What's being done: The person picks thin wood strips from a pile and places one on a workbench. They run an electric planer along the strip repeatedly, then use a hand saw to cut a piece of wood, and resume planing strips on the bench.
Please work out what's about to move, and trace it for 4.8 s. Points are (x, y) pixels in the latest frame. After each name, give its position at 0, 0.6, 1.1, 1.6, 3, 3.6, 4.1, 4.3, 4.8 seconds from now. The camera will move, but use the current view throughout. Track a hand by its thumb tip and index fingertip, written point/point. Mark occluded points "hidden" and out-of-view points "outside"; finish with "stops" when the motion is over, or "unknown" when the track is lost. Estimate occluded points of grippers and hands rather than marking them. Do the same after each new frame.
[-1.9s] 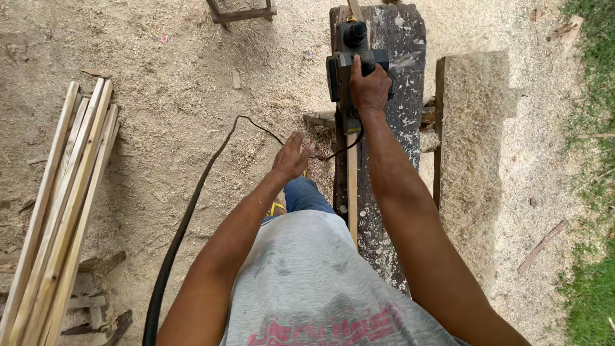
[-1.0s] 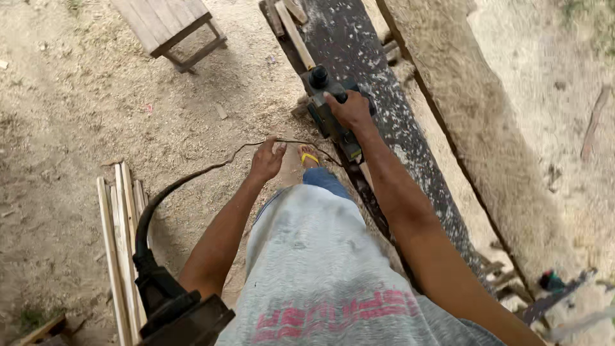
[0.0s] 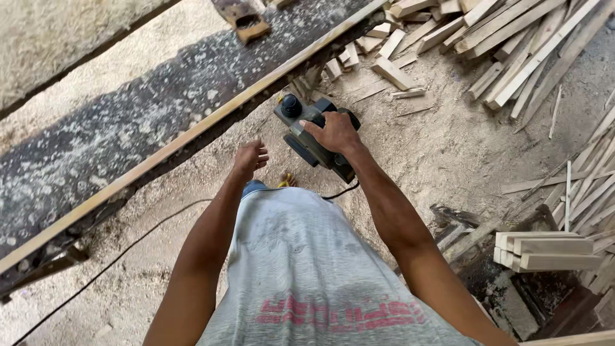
dark electric planer: (315, 134) (413, 62) outside outside outside (399, 1) (373, 20) (360, 29) (324, 55)
black power cord: (159, 225) (382, 95) (310, 96) (286, 83) (394, 31) (379, 39) (327, 88) (325, 100) (306, 107)
left hand: (263, 124)/(272, 135) (316, 45)/(335, 63) (318, 27)/(330, 43) (328, 40)/(331, 62) (342, 38)/(320, 54) (337, 38)/(320, 59) (327, 41)/(317, 60) (319, 56)/(310, 73) (302, 88)/(304, 101)
right hand: (290, 121)/(320, 117) (398, 47)/(415, 61) outside outside outside (414, 4)/outside (383, 26)/(385, 16) (369, 34)/(369, 25) (330, 59)/(327, 48)

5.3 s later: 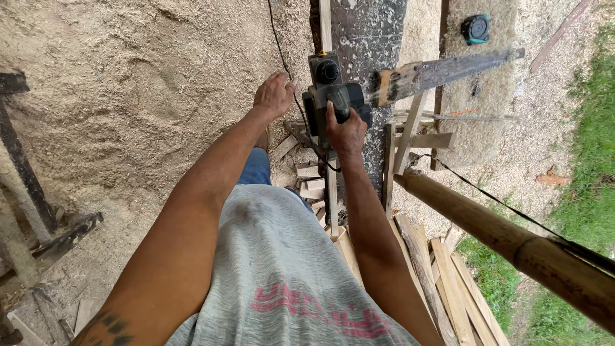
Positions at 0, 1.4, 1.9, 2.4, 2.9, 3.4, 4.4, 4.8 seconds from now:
dark electric planer: (332, 100) outside outside outside outside outside outside outside
black power cord: (284, 62) outside outside outside outside outside outside outside
left hand: (305, 73)/(293, 67) outside outside outside outside outside outside outside
right hand: (326, 99)/(337, 109) outside outside outside outside outside unknown

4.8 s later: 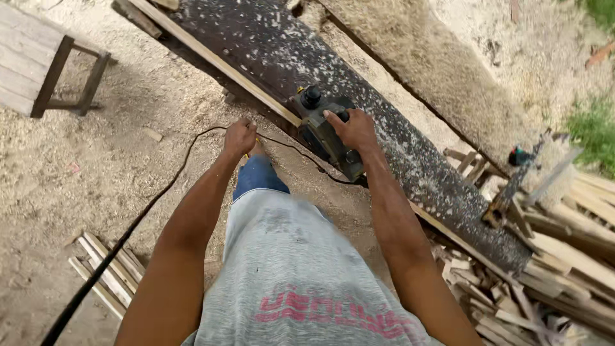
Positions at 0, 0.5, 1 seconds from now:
dark electric planer: (329, 130) (437, 285) outside
black power cord: (197, 136) (340, 212) (429, 295)
left hand: (264, 113)/(255, 114) (393, 242)/(379, 238) (442, 286)/(430, 282)
right hand: (324, 117)/(339, 132) (446, 268)/(435, 277) (472, 341)/(459, 345)

